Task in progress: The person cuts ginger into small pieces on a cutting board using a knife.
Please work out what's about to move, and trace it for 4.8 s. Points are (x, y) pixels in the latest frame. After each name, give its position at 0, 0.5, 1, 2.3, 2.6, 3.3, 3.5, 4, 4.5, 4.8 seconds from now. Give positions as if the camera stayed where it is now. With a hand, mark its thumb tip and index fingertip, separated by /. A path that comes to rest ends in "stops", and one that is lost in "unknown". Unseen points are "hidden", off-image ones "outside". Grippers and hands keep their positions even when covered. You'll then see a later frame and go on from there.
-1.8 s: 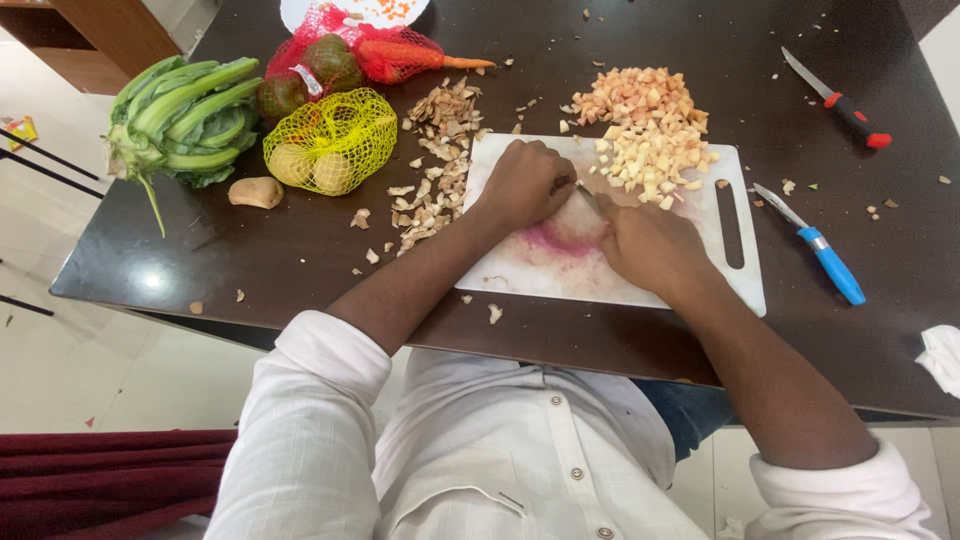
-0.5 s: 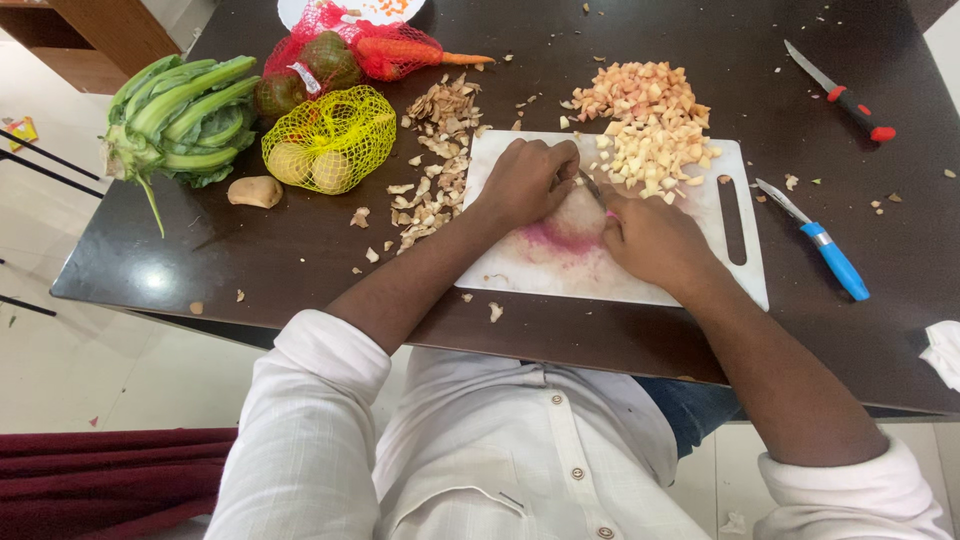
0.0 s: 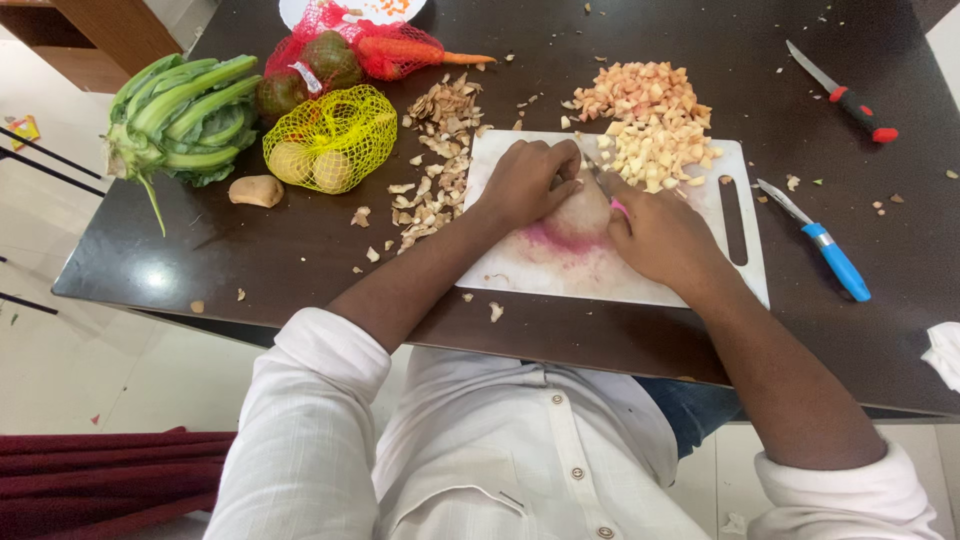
pink-handled knife: (609, 193) (623, 183) (584, 205) (580, 199) (595, 193) (617, 190) (610, 191) (610, 200) (607, 203) (611, 193)
peeled ginger sliver: hidden (538, 177) (559, 181) (564, 183) (567, 184) (573, 186) (576, 187) (573, 192) (574, 190) hidden
left hand: (575, 184)/(565, 172) (537, 147)/(540, 140) (556, 185)/(557, 172) (557, 188)/(549, 174) (569, 194)/(553, 175) (575, 196)/(559, 179) (579, 197)/(562, 177) (578, 198)/(564, 180) (579, 192)/(580, 172) (579, 193)/(579, 173)
right hand: (618, 216)/(605, 174) (634, 212)/(629, 169) (593, 232)/(582, 188) (600, 229)/(585, 192) (608, 226)/(594, 183) (633, 221)/(611, 181) (621, 214)/(608, 170) (627, 227)/(606, 196) (621, 224)/(606, 191) (623, 222)/(614, 182)

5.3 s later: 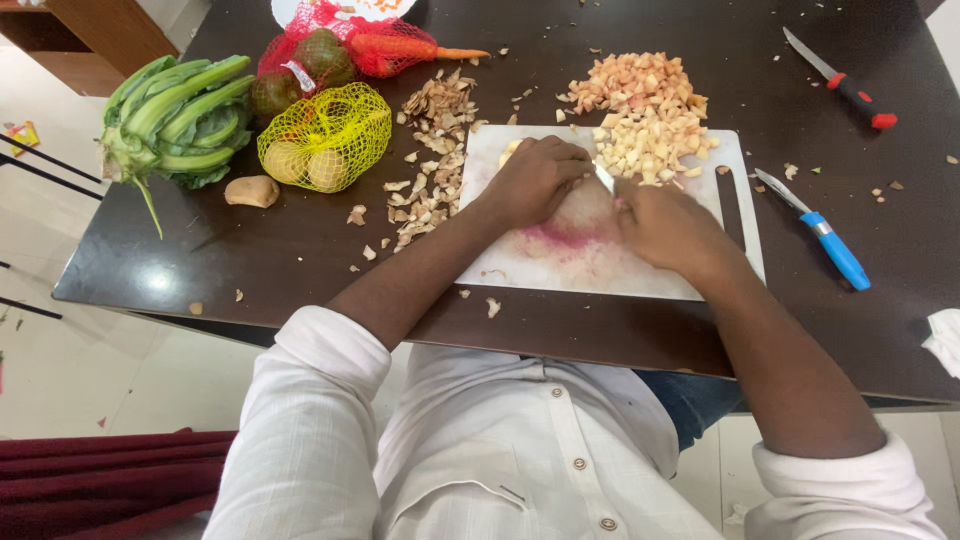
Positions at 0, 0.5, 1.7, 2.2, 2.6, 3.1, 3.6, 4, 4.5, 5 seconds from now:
pink-handled knife: (610, 186) (627, 175) (614, 182) (601, 193) (592, 194) (588, 191) (596, 193) (584, 190) (593, 190) (603, 182)
peeled ginger slice: hidden (529, 151) (570, 171) (572, 177) (566, 178) stops
left hand: (578, 185)/(592, 170) (528, 129)/(540, 121) (573, 182)/(579, 159) (567, 186)/(571, 163) (563, 189)/(553, 166) (564, 192)/(552, 167) (566, 191)/(553, 167) (564, 187)/(549, 165) stops
right hand: (622, 213)/(621, 191) (637, 202)/(634, 155) (626, 212)/(615, 152) (613, 218)/(598, 165) (604, 221)/(587, 180) (611, 224)/(598, 186) (606, 219)/(587, 177) (599, 226)/(587, 184) (605, 213)/(587, 174) (620, 208)/(603, 167)

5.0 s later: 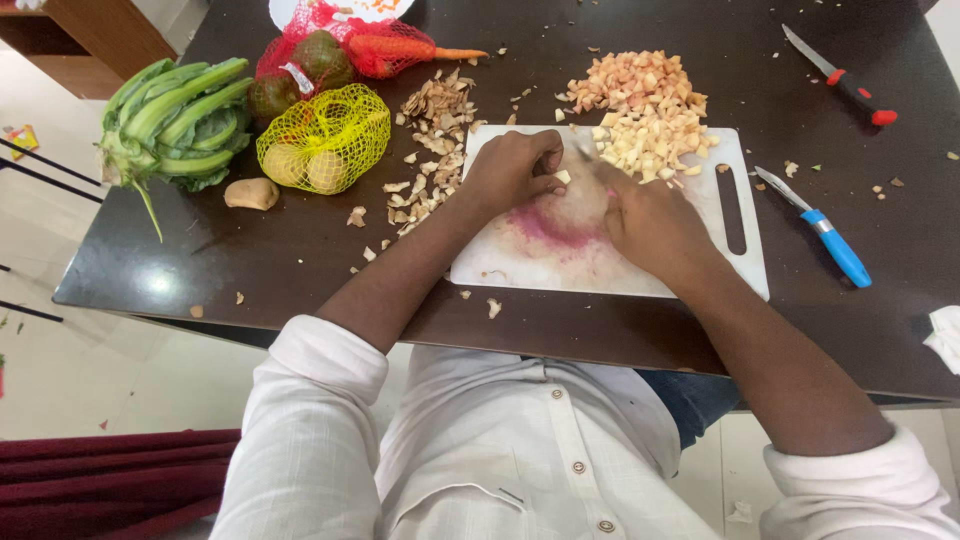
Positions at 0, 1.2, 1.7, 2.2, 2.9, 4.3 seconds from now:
pink-handled knife: (603, 180) (583, 202) (608, 189) (612, 187) (586, 209) (599, 206)
left hand: (563, 190)/(543, 165) (562, 186)/(544, 161) (546, 185)/(557, 162) (558, 200)/(556, 180) (557, 191)/(558, 182) (573, 190)/(575, 177)
right hand: (620, 206)/(603, 165) (609, 227)/(587, 189) (618, 212)/(607, 166) (623, 215)/(615, 164) (603, 239)/(584, 191) (614, 227)/(600, 194)

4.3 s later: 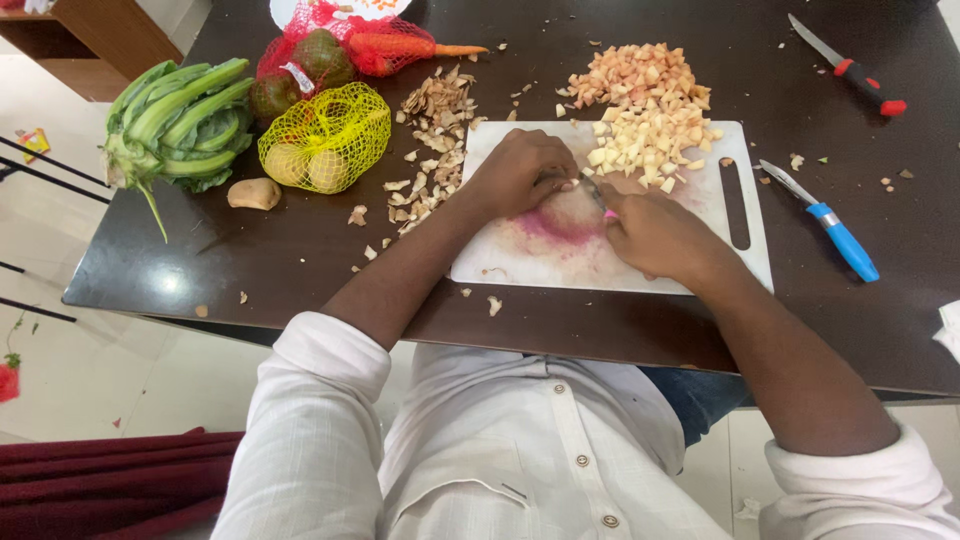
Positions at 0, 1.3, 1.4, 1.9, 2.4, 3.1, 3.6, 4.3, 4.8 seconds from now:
pink-handled knife: (600, 202) (633, 160) (631, 160) (641, 154) (647, 148) (633, 156) stops
small peeled ginger piece: hidden hidden hidden hidden hidden (593, 153) (593, 153) (591, 152) (583, 134)
left hand: (574, 188)/(576, 174) (579, 164)/(597, 138) (582, 160)/(605, 136) (587, 160)/(596, 147) (612, 176)/(599, 174) (574, 96)/(565, 98) (533, 67)/(537, 74) (590, 157)/(589, 141) (589, 147)/(595, 122)
right hand: (616, 224)/(601, 191) (643, 192)/(645, 142) (639, 193)/(644, 143) (646, 182)/(654, 153) (651, 175)/(654, 155) (645, 182)/(643, 166) (640, 181)/(637, 161) (645, 184)/(641, 168) (641, 182)/(636, 160)

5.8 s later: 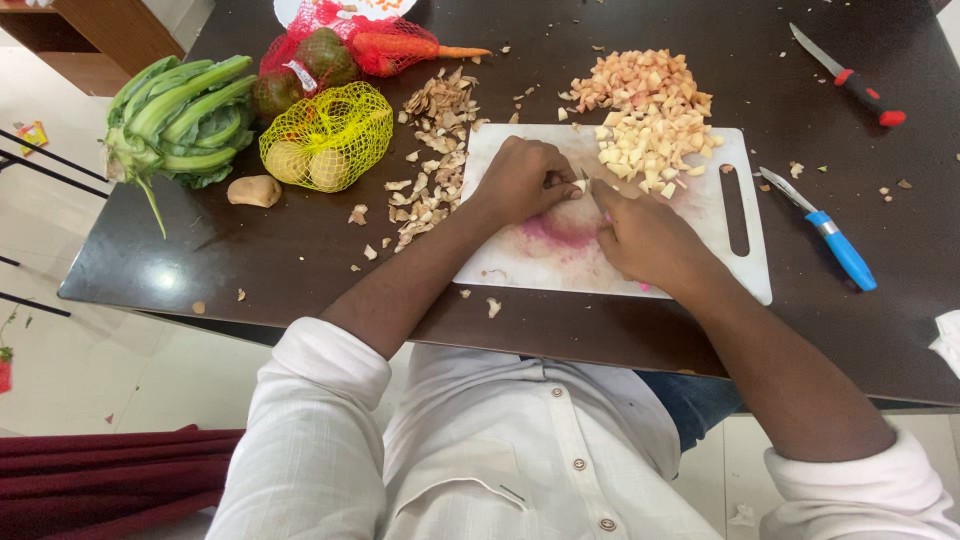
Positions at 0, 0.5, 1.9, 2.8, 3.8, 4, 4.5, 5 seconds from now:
pink-handled knife: (598, 207) (597, 203) (625, 194) (602, 212) (623, 185) (618, 188) (612, 198) (588, 210)
peeled ginger chunk: (521, 179) (521, 179) (521, 179) (521, 179) (521, 179) (519, 173) (563, 186) (565, 186)
left hand: (577, 196)/(567, 181) (579, 196)/(563, 182) (579, 198)/(566, 184) (577, 197)/(566, 180) (536, 156)/(544, 148) (519, 192)/(532, 169) (558, 205)/(564, 181) (558, 206)/(557, 182)
right hand: (606, 229)/(597, 180) (603, 228)/(594, 180) (627, 220)/(612, 171) (605, 231)/(591, 191) (629, 214)/(618, 165) (624, 216)/(617, 157) (617, 222)/(603, 160) (594, 234)/(576, 191)

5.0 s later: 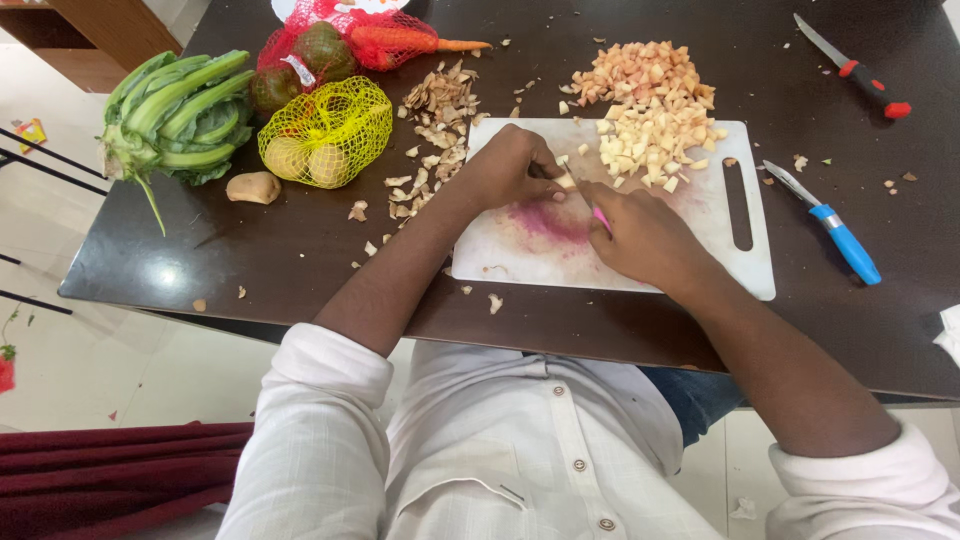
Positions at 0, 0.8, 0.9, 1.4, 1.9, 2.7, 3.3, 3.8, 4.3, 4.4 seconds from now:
pink-handled knife: (590, 204) (586, 208) (592, 211) (612, 181) (592, 190) (628, 183) (619, 190) (616, 198) (621, 189) (620, 190)
peeled ginger chunk: (566, 180) (547, 162) (539, 166) (577, 181) (577, 175) (577, 177) (580, 176) (587, 181) hidden hidden
left hand: (559, 201)/(558, 176) (539, 173)/(542, 161) (531, 172)/(533, 160) (574, 183)/(575, 177) (571, 181)/(560, 183) (571, 187)/(566, 175) (586, 189)/(596, 163) (582, 180)/(589, 167) (585, 185)/(590, 173) (585, 188)/(589, 175)
right hand: (596, 229)/(578, 185) (599, 234)/(584, 198) (600, 229)/(582, 185) (619, 206)/(616, 138) (608, 229)/(596, 176) (639, 212)/(629, 162) (628, 218)/(614, 176) (624, 226)/(608, 182) (633, 219)/(621, 178) (631, 219)/(620, 177)

